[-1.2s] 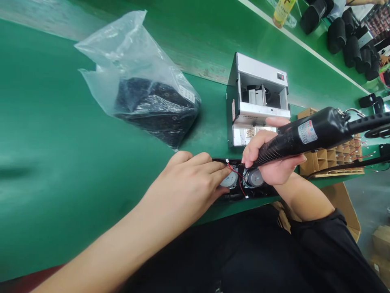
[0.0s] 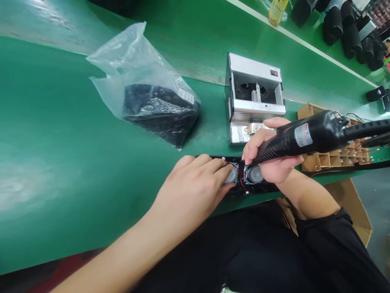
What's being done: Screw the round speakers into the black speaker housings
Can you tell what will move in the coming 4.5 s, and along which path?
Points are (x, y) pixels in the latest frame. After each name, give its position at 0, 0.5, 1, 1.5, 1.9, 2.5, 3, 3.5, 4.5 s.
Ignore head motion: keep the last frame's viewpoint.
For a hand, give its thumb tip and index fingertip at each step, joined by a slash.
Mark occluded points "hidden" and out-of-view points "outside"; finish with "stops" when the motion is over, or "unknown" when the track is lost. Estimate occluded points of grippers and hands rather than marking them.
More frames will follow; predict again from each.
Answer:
black electric screwdriver: (296, 138) (290, 128) (338, 156) (363, 177) (366, 178) (359, 172) (379, 184) (387, 207) (357, 213)
left hand: (229, 178)/(228, 175) (228, 179)/(228, 175) (241, 174)/(242, 166) (235, 179)/(243, 182) (262, 197)/(264, 207) (252, 198)/(253, 212) (262, 194)/(265, 203) (241, 183)/(259, 177) (244, 192)/(260, 188)
right hand: (295, 158)/(263, 127) (295, 147)/(264, 121) outside/(338, 127) outside/(380, 145) outside/(369, 148) outside/(356, 143) outside/(382, 152) outside unknown

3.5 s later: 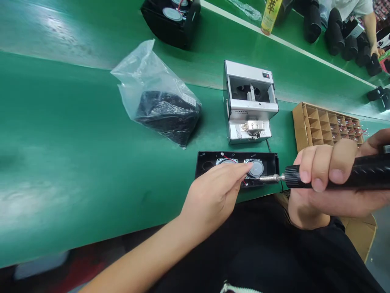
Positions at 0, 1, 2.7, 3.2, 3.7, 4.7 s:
black electric screwdriver: (353, 173) (325, 175) (271, 127) (261, 129) (296, 91) (281, 168)
left hand: (238, 173)/(255, 169) (241, 182)/(256, 178) (227, 174)/(229, 170) (227, 174)/(227, 173) (215, 181)/(224, 168) (228, 175)/(233, 165)
right hand: outside outside/(360, 138) (280, 151)/(233, 129) (263, 147)/(235, 124) (317, 82)/(291, 74) (331, 187)/(284, 135)

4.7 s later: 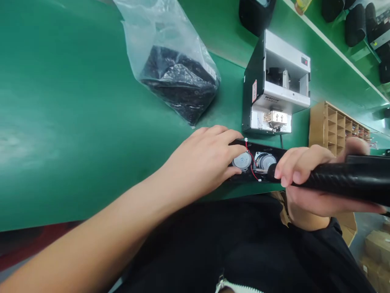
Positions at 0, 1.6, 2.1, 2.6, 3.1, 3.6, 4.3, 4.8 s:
black electric screwdriver: (341, 179) (322, 206) (362, 119) (345, 102) (334, 142) (299, 130) (361, 137) (374, 165)
black speaker housing with two round speakers: (251, 161) (251, 164) (250, 163) (259, 163) (256, 164) (250, 164) (259, 164) (259, 164)
left hand: (236, 165)/(243, 155) (239, 167)/(240, 159) (230, 182)/(225, 132) (242, 179)/(228, 130) (244, 189)/(233, 131) (248, 189)/(237, 134) (240, 149)/(239, 166) (238, 169)/(224, 176)
right hand: outside/(363, 143) (258, 215)/(275, 178) outside outside/(328, 56) unknown

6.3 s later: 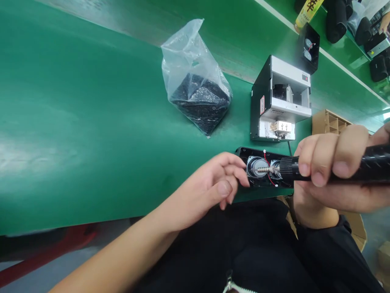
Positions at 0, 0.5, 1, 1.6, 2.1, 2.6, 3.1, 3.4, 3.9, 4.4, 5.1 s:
black electric screwdriver: (347, 166) (300, 134) (296, 136) (305, 139) (304, 136) (350, 112) (344, 108) (341, 106) (346, 102) (327, 168) (286, 171)
left hand: (235, 184)/(239, 167) (250, 193)/(243, 143) (253, 193)/(243, 144) (253, 192)/(244, 143) (253, 190)/(243, 142) (249, 191)/(240, 145) (248, 190)/(239, 143) (247, 190)/(239, 143) (246, 190)/(238, 143) (250, 191)/(242, 143) (254, 190)/(246, 143)

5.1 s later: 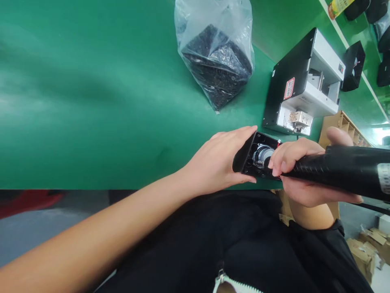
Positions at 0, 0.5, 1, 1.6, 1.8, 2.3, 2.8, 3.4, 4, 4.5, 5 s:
black electric screwdriver: (338, 169) (334, 189) (336, 187) (339, 197) (336, 194) (337, 191) (335, 188) (335, 189) (333, 191) (334, 197) (331, 198)
right hand: (377, 209)/(337, 129) (350, 232)/(336, 149) (374, 222)/(340, 152) (363, 227)/(347, 162) (370, 219)/(349, 160) (389, 249)/(349, 165) (384, 252)/(345, 160) (364, 249)/(342, 158) (368, 258)/(346, 164) (366, 260)/(339, 170) (318, 237)/(339, 173)

